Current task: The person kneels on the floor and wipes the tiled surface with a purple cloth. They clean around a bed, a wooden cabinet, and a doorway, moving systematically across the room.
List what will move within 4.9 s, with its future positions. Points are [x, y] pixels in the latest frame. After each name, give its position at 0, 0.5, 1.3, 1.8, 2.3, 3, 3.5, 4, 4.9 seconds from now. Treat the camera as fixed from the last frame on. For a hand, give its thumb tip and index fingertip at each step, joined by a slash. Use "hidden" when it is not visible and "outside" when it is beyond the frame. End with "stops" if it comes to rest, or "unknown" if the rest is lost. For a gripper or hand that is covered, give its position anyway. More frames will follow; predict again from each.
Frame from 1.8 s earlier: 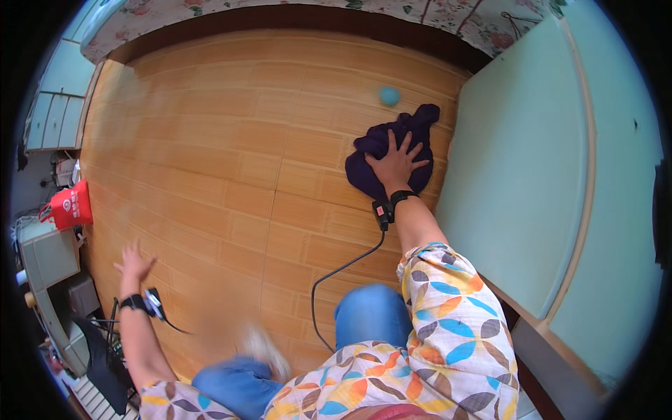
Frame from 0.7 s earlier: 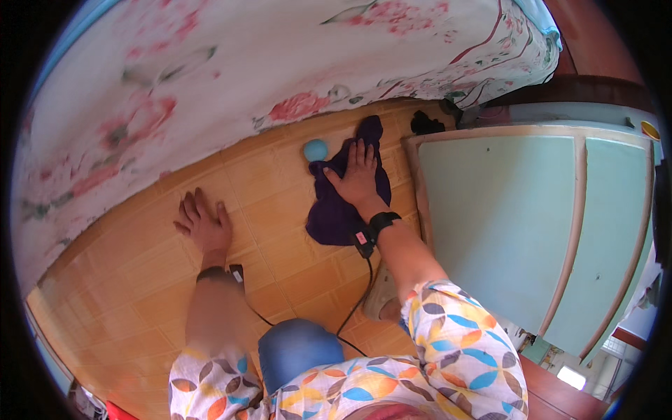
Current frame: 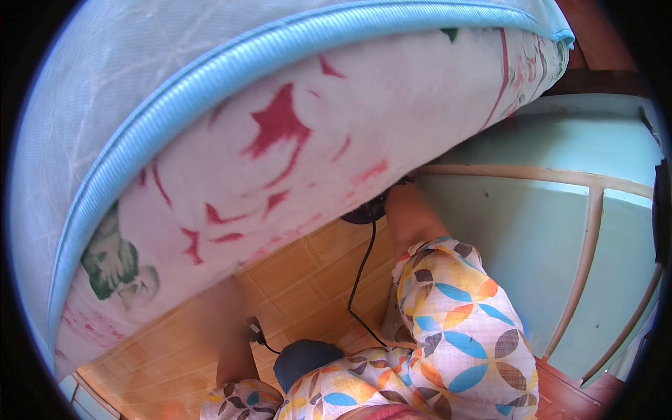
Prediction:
purple cloth: [363, 212] [360, 213] [355, 214] [349, 218] [329, 226] [314, 246] [357, 271] [357, 276] [402, 284]
beige slipper: hidden hidden hidden hidden hidden [406, 231] [406, 231] [417, 242] [470, 271]
beige slipper: hidden hidden hidden hidden hidden [439, 232] [450, 217] [445, 245] [481, 271]
left hand: [224, 270]/[201, 260] [230, 279]/[206, 273] [242, 262]/[217, 252] [227, 253]/[204, 242] [204, 237]/[181, 231] [182, 273]/[161, 260] [405, 268]/[400, 251] [414, 269]/[406, 264] [380, 277]/[373, 263]
right hand: [364, 142]/[392, 133] [374, 150]/[398, 138] [352, 190]/[366, 161] [352, 152]/[381, 131] [345, 213]/[369, 190] [347, 250]/[363, 222] [433, 226]/[438, 219] [423, 254]/[428, 239] [435, 263]/[441, 251]

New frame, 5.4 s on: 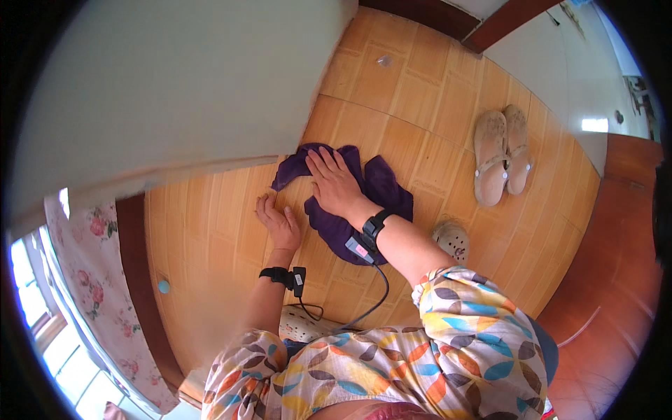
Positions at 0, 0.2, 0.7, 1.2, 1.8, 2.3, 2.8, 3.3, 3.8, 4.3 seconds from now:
purple cloth: [349, 208] [353, 183] [354, 141] [394, 106] [401, 97] [405, 113] [410, 123] [419, 93] [431, 127] [425, 120]
left hand: [289, 208]/[273, 195] [288, 197]/[269, 186] [281, 195]/[260, 184] [283, 193]/[258, 183] [282, 195]/[264, 188] [279, 193]/[261, 183] stops
right hand: [315, 183]/[311, 158] [322, 145]/[318, 121] [326, 107]/[319, 87] [419, 53]/[426, 33] [363, 14]/[355, 0] [410, 41]/[410, 32] [466, 73]/[466, 64] [358, 61]/[351, 45] [450, 59]/[452, 54] [427, 50]/[426, 35]

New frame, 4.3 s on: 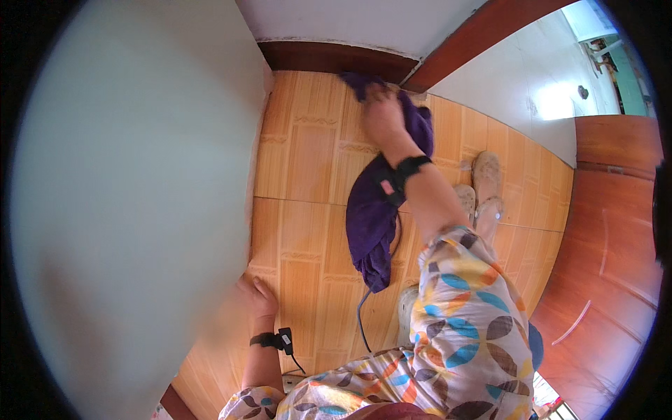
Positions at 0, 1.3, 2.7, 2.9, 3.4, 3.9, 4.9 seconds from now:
purple cloth: [376, 194] [384, 196] [383, 198] [384, 197] [380, 200] [381, 198] [380, 138]
right hand: [368, 108]/[366, 89] [393, 114]/[394, 99] [406, 109]/[407, 104] [426, 109]/[427, 105] [404, 122]/[405, 115] [415, 110]/[415, 107] [289, 92]/[283, 75]

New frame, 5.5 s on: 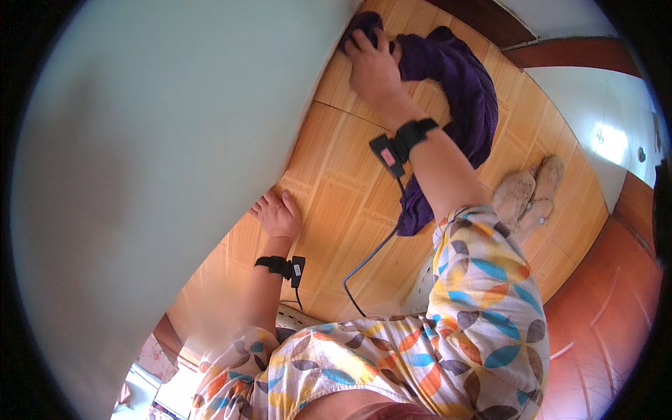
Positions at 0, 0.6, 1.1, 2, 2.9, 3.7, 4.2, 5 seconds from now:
purple cloth: [457, 89] [399, 135] [353, 186] [356, 208] [356, 208] [356, 208] [352, 214] [357, 234]
beige slipper: [510, 202] [510, 202] [510, 202] [510, 202] [506, 141] [340, 29] [328, 40] [328, 40]
beige slipper: [542, 194] [542, 194] [542, 194] [511, 172] [516, 128] [392, 31] [373, 44] [373, 44]
left hand: [286, 193]/[264, 181] [284, 190]/[267, 176] [280, 191]/[264, 177] [270, 170]/[255, 158] [272, 161]/[256, 150] [272, 157]/[256, 146] [281, 157]/[270, 144] [317, 384]/[310, 384]
right hand: [360, 66]/[345, 44] [330, 213]/[314, 202] [334, 172]/[336, 140] [499, 184]/[505, 187] [520, 140]/[523, 140] [358, 25]/[374, 28] [377, 212]/[356, 201] [370, 182]/[355, 176]

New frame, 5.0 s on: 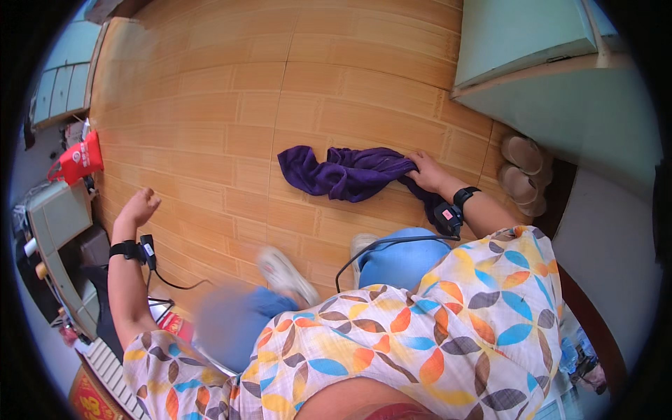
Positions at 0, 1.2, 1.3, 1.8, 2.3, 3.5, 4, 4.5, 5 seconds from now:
purple cloth: [357, 173] [380, 127] [343, 117] [306, 221] [366, 93] [283, 223] [406, 99] [366, 38] [201, 153]
left hand: [157, 200]/[150, 191] [238, 192]/[222, 174] [240, 190]/[224, 172] [242, 176]/[225, 161] [251, 181]/[234, 164] [216, 319]/[201, 309] [255, 236]/[226, 222] [273, 243]/[241, 227] [260, 225]/[233, 215]
right hand: [404, 172]/[403, 157] [364, 100]/[396, 69] [319, 114]/[335, 75] [303, 243]/[282, 219] [389, 54]/[424, 46] [307, 222]/[284, 201] [419, 57]/[445, 48] [336, 2]/outside [198, 161]/[189, 144]

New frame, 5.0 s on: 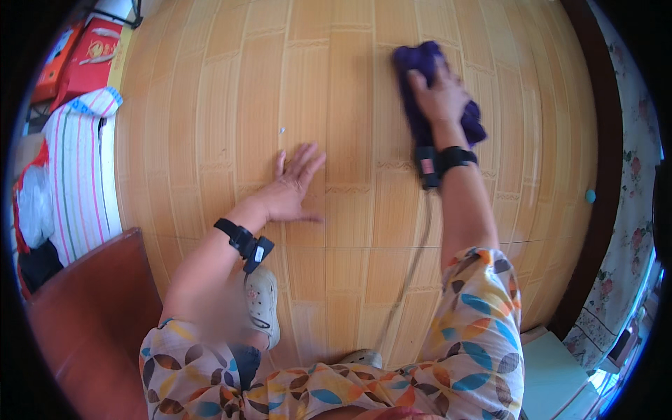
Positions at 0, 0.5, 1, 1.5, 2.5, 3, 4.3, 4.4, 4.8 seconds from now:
purple cloth: [433, 94] [334, 277] [343, 324] [427, 223] [299, 346] [324, 344] [207, 110] [187, 137] [188, 213]
left hand: [323, 218]/[323, 154] [148, 257]/[139, 232] [207, 275]/[188, 244] [228, 290]/[196, 245] [223, 291]/[195, 242] [214, 276]/[179, 240] [225, 295]/[190, 251] [225, 295]/[191, 251] [220, 286]/[182, 248]
right hand: [411, 74]/[437, 56] [297, 307]/[282, 273] [343, 327]/[325, 302] [429, 180]/[469, 173] [291, 357]/[264, 348] [344, 357]/[335, 317] [192, 116]/[188, 87] [179, 144]/[164, 121] [191, 227]/[171, 203]

